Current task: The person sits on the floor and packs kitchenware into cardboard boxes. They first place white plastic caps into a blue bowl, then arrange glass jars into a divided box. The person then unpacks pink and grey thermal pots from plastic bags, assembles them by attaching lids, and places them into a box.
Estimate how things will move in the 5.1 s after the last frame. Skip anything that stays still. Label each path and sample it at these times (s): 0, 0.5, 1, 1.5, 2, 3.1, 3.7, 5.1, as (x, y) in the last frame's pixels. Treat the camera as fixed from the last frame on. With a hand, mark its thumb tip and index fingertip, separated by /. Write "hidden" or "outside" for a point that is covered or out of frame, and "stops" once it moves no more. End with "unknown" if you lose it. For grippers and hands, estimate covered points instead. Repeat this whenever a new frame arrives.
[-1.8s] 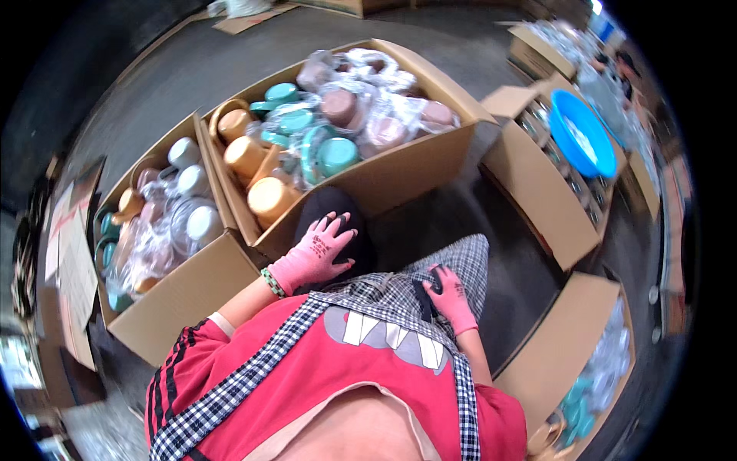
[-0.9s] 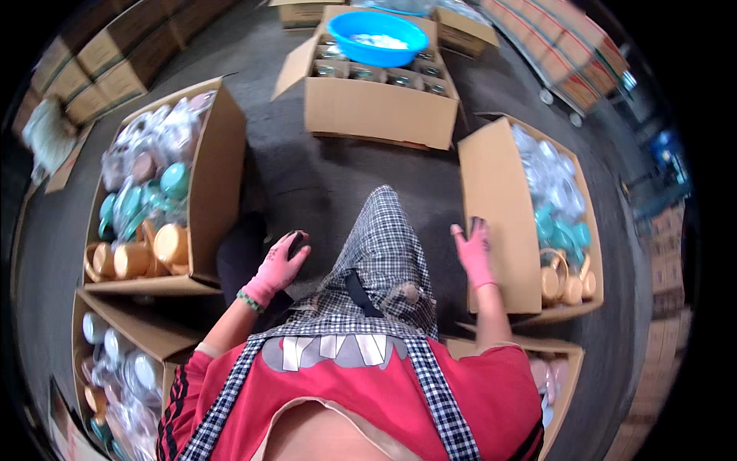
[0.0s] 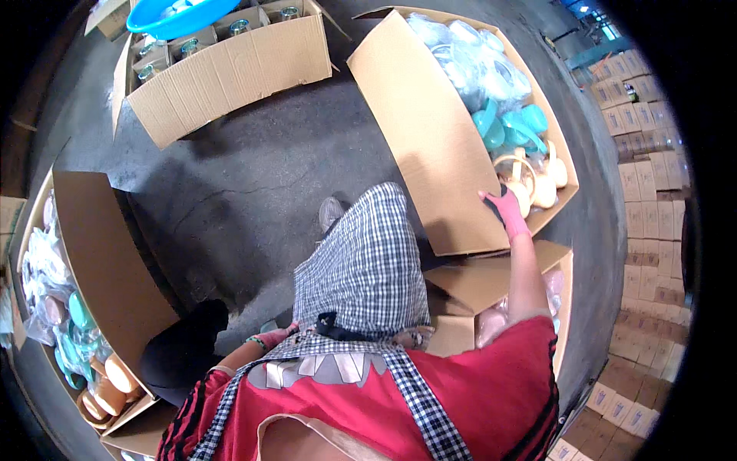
blue plastic bowl: (184, 12) (184, 12) (184, 12) (184, 12) (184, 12) (184, 12) outside (18, 260)
cardboard box of grey, teal and orange lids: (466, 129) (462, 124) (472, 119) (466, 123) (480, 111) (464, 84) stops
pale teal stool: (272, 331) (273, 299) (257, 264) (242, 228) (229, 193) hidden hidden hidden
left hand: (297, 344)/(296, 340) (283, 297)/(287, 298) (255, 249)/(258, 248) (255, 247)/(260, 247) (240, 193)/(250, 199) (140, 47)/(153, 52) (163, 27)/(172, 26) (38, 256)/(51, 238)
right hand: (482, 195)/(491, 186) (501, 216)/(511, 213) (492, 207)/(514, 197) (471, 139)/(484, 139) (492, 174)/(496, 172) (459, 128)/(483, 135) (460, 133)/(487, 138) (204, 79)/(209, 58)

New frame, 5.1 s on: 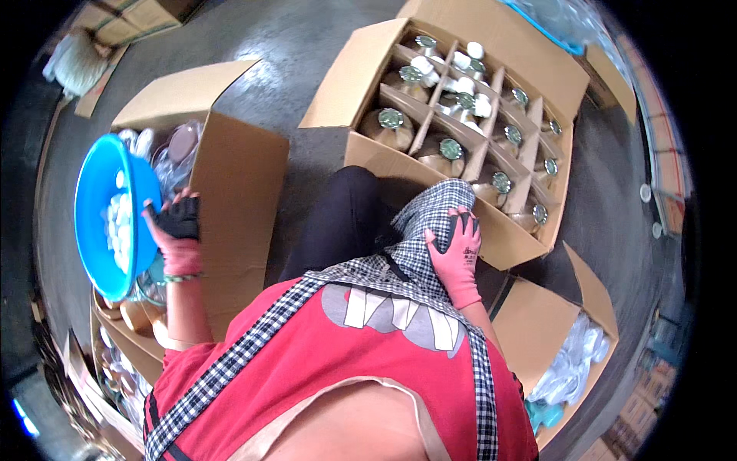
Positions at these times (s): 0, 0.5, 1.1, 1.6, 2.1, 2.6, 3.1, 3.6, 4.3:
blue plastic bowl: (117, 217) (128, 182) stops
white plastic cap: hidden hidden (440, 99) (386, 108) (382, 115) (386, 116) stops
white plastic cap: (473, 128) (473, 128) (473, 128) (463, 126) (505, 183) stops
white plastic cap: (465, 85) (465, 85) (465, 85) (465, 85) (465, 85) (466, 86) (461, 126) (464, 146) (458, 144)
white plastic cap: (483, 109) (483, 109) (483, 109) (483, 109) (483, 109) (483, 109) (483, 109) (520, 157) (536, 211)
left hand: (145, 206)/(170, 193) (451, 113)/(441, 105) (441, 112)/(427, 90) (399, 136)/(397, 109) (393, 133)/(388, 119) (472, 95)/(457, 84) (451, 140)/(454, 110) (449, 176)/(458, 152) (434, 84)/(427, 67)
right hand: (429, 234)/(453, 212) (446, 244)/(462, 226) (480, 140)/(484, 138) (464, 128)/(468, 130) (493, 190)/(511, 176) (478, 184)/(486, 179) (483, 126)/(486, 112) (508, 157)/(514, 152) (523, 213)/(543, 203)

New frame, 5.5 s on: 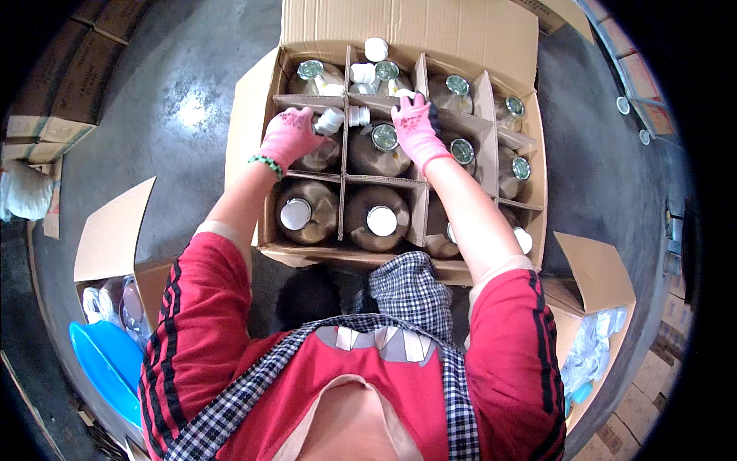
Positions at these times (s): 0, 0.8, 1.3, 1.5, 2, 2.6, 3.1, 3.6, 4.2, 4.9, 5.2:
white plastic cap: (405, 101) (455, 142) (458, 148) stops
white plastic cap: (329, 120) (322, 107) (358, 199) (367, 197) (353, 153) (386, 130) (379, 137) stops
white plastic cap: (359, 116) (359, 116) (359, 116) (361, 107) (439, 127) (515, 166) (509, 159) (513, 160) (517, 162) stops
white plastic cap: (363, 73) (363, 73) (363, 73) (363, 73) (363, 73) (363, 73) (346, 69) (285, 40) (303, 64) (309, 62) (301, 70)
white plastic cap: (404, 96) (404, 96) (404, 96) (404, 96) (404, 96) (404, 96) (404, 96) (404, 96) (404, 96) (398, 100) (428, 79)
left hand: (325, 139)/(307, 118) (323, 118)/(323, 113) (359, 214)/(346, 188) (366, 213)/(356, 188) (356, 168)/(341, 147) (405, 148)/(386, 136) (372, 83)/(362, 66) (297, 42)/(293, 39) (331, 82)/(312, 56) (339, 70)/(328, 56) (362, 98)/(351, 91)
right hand: (398, 116)/(398, 102) (437, 157)/(447, 141) (416, 124)/(421, 104) (355, 119)/(356, 114) (450, 128)/(443, 105) (506, 165)/(522, 152) (503, 151)/(513, 152) (507, 155)/(518, 156) (506, 155)/(522, 147) (393, 106)/(401, 97) (425, 86)/(431, 72)

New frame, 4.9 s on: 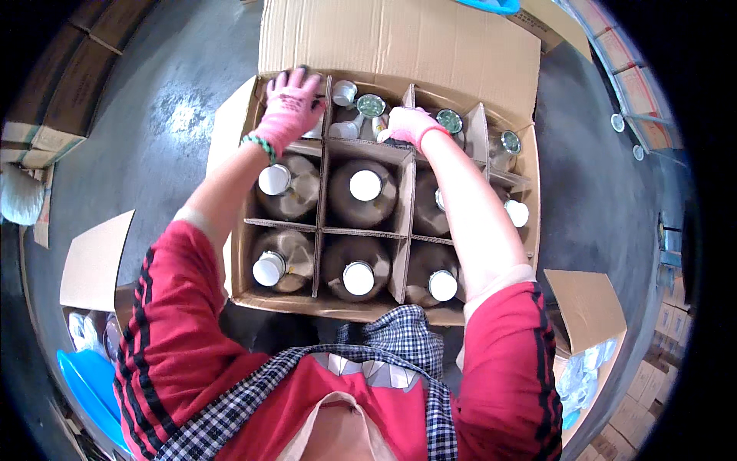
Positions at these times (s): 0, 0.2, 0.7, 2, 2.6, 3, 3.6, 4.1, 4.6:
white plastic cap: (388, 133) (421, 111) (453, 116) (455, 118) (448, 116) stops
white plastic cap: (344, 130) (343, 127) (340, 60) (368, 102) stops
white plastic cap: (343, 93) (343, 93) (343, 93) (341, 85) (408, 162) (515, 144) (511, 135) (503, 134) (506, 147)
left hand: (325, 100)/(314, 84) (349, 131)/(338, 122) (355, 66)/(347, 58) (345, 97)/(349, 85) (409, 182)/(407, 143) (334, 123)/(317, 113) (330, 122)/(315, 113) (332, 122)/(313, 110) (271, 283)/(256, 255)
right hand: (382, 140)/(391, 128) (417, 119)/(425, 103) (431, 123)/(441, 102) (425, 114)/(444, 98) (413, 155)/(398, 155) (509, 137)/(515, 132) (505, 137)/(519, 119) (495, 125)/(508, 125) (471, 263)/(511, 239)

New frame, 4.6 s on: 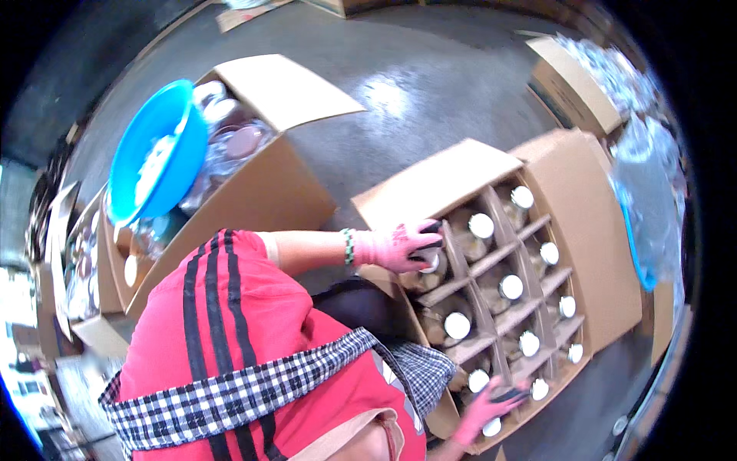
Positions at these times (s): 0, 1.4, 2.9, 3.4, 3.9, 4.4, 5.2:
blue plastic bowl: (157, 152) (157, 152) (130, 185) (81, 226) (89, 267) (74, 287) (74, 287)
cardboard box of pink, teal and orange lids: (219, 179) (236, 183) (231, 189) (231, 189) (231, 189) (231, 189) (227, 164)
left hand: (425, 264)/(442, 243) (159, 272)/(167, 289) (160, 189)/(172, 183) (103, 233)/(106, 233) (94, 258)/(102, 250) (218, 220)/(211, 199) (280, 138)/(271, 136)
right hand: (498, 381)/(527, 391) (385, 300)/(399, 294) (396, 304)/(410, 297) (394, 307)/(408, 301) (394, 312)/(414, 299) (384, 324)/(397, 315) (372, 364)/(385, 360)

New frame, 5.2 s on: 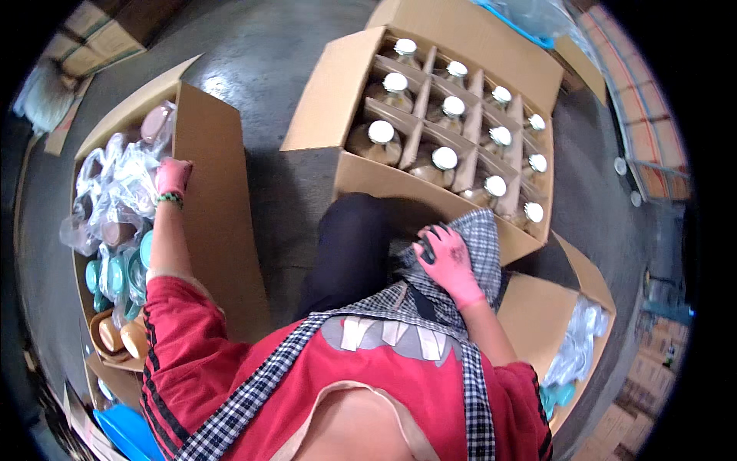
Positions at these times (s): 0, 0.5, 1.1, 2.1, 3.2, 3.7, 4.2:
cardboard box of grey, teal and orange lids: (558, 346) (558, 346) (558, 361) (591, 367) (558, 354) (523, 396) (523, 396)
cardboard box of pink, teal and orange lids: (161, 230) (202, 205) (347, 228) (347, 228) (347, 228) (347, 228) (196, 252)
left hand: (189, 164)/(179, 171) (238, 191)/(229, 180) (305, 204)/(300, 185) (379, 182)/(377, 171) (330, 212)/(332, 190) (264, 270)/(238, 247) (263, 326)/(255, 320)
right hand: (419, 249)/(425, 237) (430, 260)/(438, 249) (545, 345)/(556, 350) (542, 300)/(545, 301) (537, 363)/(544, 357) (533, 286)/(542, 278) (424, 233)/(430, 218)

